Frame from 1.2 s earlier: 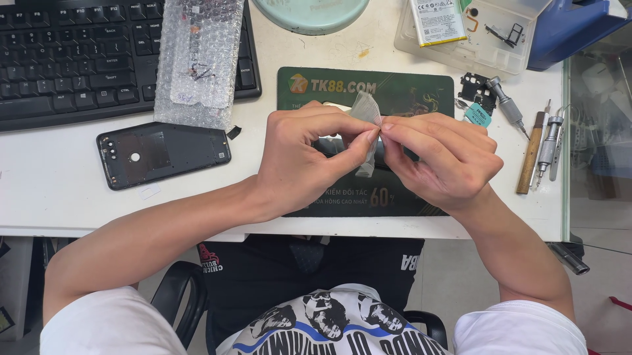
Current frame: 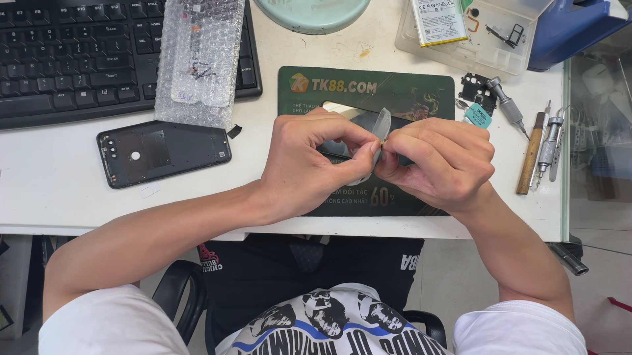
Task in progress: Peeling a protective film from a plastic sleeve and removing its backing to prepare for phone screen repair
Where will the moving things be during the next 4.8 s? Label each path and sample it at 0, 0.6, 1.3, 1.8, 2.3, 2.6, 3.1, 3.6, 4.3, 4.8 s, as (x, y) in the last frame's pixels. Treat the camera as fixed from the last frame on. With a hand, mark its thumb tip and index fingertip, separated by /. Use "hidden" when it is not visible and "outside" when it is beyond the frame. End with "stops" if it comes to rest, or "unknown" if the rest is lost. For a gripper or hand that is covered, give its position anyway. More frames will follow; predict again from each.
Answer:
clear plastic sleeve: (376, 140) (369, 140) (368, 147) (364, 147) (369, 154) (364, 168) (360, 157) (363, 162) (368, 101) (360, 95)
left hand: (374, 147)/(377, 154) (374, 137)/(373, 144) (375, 127)/(375, 137) (373, 128)/(371, 143) (374, 134)/(376, 143) (373, 135)/(376, 144) (363, 122)/(365, 129) (369, 119)/(373, 131) (375, 127)/(379, 123) (366, 124)/(372, 120)
right hand: (390, 134)/(395, 150) (389, 127)/(386, 132) (386, 121)/(385, 124) (388, 120)/(383, 129) (392, 120)/(388, 135) (388, 127)/(391, 141) (388, 136)/(387, 150) (388, 127)/(392, 120) (385, 114)/(381, 117) (381, 118)/(379, 119)

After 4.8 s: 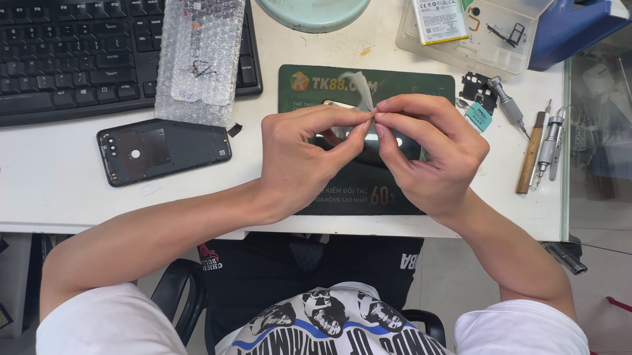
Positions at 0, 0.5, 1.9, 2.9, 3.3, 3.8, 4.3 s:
clear plastic sleeve: (360, 94) (357, 92) (381, 100) (312, 24) (355, 80) (368, 117) (344, 95)
thin black strip: hidden (368, 110) (393, 110) (453, 88) hidden hidden hidden
left hand: (366, 123)/(372, 119) (366, 126)/(376, 119) (363, 122)/(367, 115) (292, 22)/(283, 15) (342, 61)/(342, 52) (365, 93)/(363, 90) (338, 63)/(337, 59)
right hand: (382, 117)/(379, 118) (381, 116)/(380, 115) (404, 104)/(402, 110) (481, 83)/(456, 83) (470, 107)/(470, 118) (385, 132)/(368, 112) (545, 192)/(574, 180)

